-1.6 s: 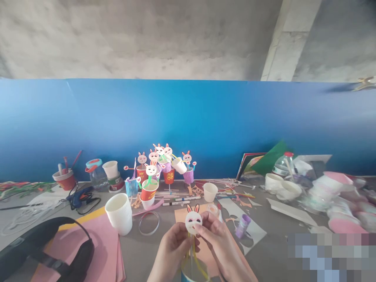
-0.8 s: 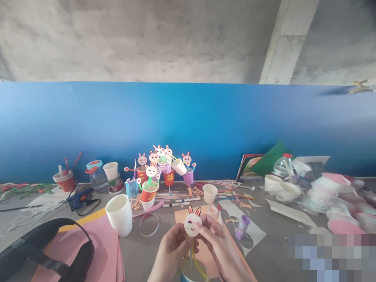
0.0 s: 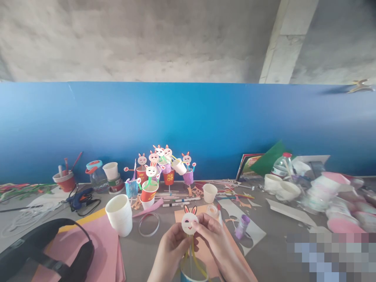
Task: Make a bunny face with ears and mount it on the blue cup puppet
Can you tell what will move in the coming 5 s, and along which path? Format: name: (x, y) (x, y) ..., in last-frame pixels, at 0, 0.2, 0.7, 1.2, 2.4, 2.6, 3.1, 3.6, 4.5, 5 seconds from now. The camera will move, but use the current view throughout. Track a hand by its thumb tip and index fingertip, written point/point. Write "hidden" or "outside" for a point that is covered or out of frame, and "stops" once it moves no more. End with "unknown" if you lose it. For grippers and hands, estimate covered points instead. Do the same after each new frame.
paper bunny face with ears: (190, 223) (190, 223) (190, 224) (190, 224) (190, 225) (191, 226) (192, 227) (191, 225) (183, 215) (183, 218)
blue cup puppet with yellow straws: (193, 273) (193, 273) (193, 273) (193, 274) (191, 275) (191, 276) (193, 277) (192, 277) (189, 260) (190, 263)
left hand: (194, 235)/(195, 229) (194, 235)/(194, 230) (195, 235)/(194, 230) (194, 235)/(195, 230) (193, 231)/(196, 233) (194, 233)/(196, 236) (194, 234)/(196, 236) (193, 233)/(195, 234) (188, 219)/(191, 221) (187, 219)/(191, 225)
right hand: (193, 221)/(196, 231) (193, 222)/(196, 231) (192, 222)/(194, 230) (192, 223)/(194, 232) (189, 227)/(189, 227) (188, 228)/(190, 231) (189, 225)/(191, 231) (189, 225)/(192, 232) (187, 235)/(191, 235) (187, 238)/(191, 239)

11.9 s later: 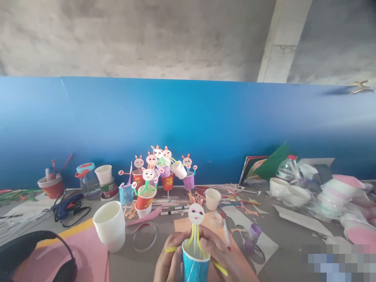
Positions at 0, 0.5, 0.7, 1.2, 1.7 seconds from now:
paper bunny face with ears: (196, 213) (200, 219) (195, 212) (193, 210) (173, 204)
blue cup puppet with yellow straws: (196, 262) (193, 268) (189, 262) (191, 261) (170, 239)
left hand: (181, 248)/(187, 236) (177, 249)/(181, 239) (175, 244)/(179, 232) (176, 243)/(181, 232) (166, 226)/(167, 226)
right hand: (202, 238)/(189, 239) (198, 248)/(190, 241) (201, 272)/(187, 231) (194, 265)/(184, 236) (201, 227)/(193, 233)

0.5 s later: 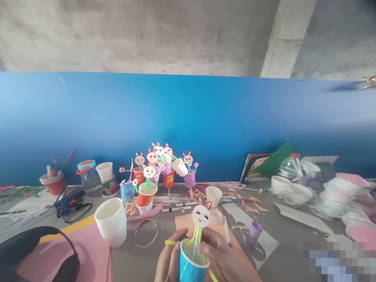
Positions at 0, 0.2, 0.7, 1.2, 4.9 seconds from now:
paper bunny face with ears: (201, 216) (195, 209) (193, 207) (173, 201) hidden
blue cup puppet with yellow straws: (193, 264) (190, 259) (191, 257) (170, 235) hidden
white paper sheet with cutouts: (257, 235) (257, 235) (257, 235) (257, 235) (281, 215)
left hand: (177, 245)/(182, 235) (176, 240)/(179, 229) (176, 240)/(181, 229) (167, 222)/(167, 223) unknown
right hand: (199, 244)/(190, 238) (202, 269)/(187, 228) (195, 261)/(185, 233) (201, 224)/(193, 230) (310, 221)/(308, 218)

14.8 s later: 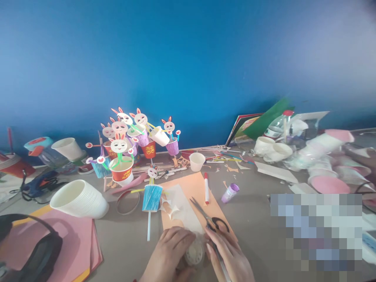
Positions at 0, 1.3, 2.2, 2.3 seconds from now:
black pen: (221, 262) (213, 245) (200, 226) (202, 223)
right hand: (211, 247)/(205, 230) (204, 250)/(207, 258) (198, 241)/(199, 249) (197, 237)/(199, 246)

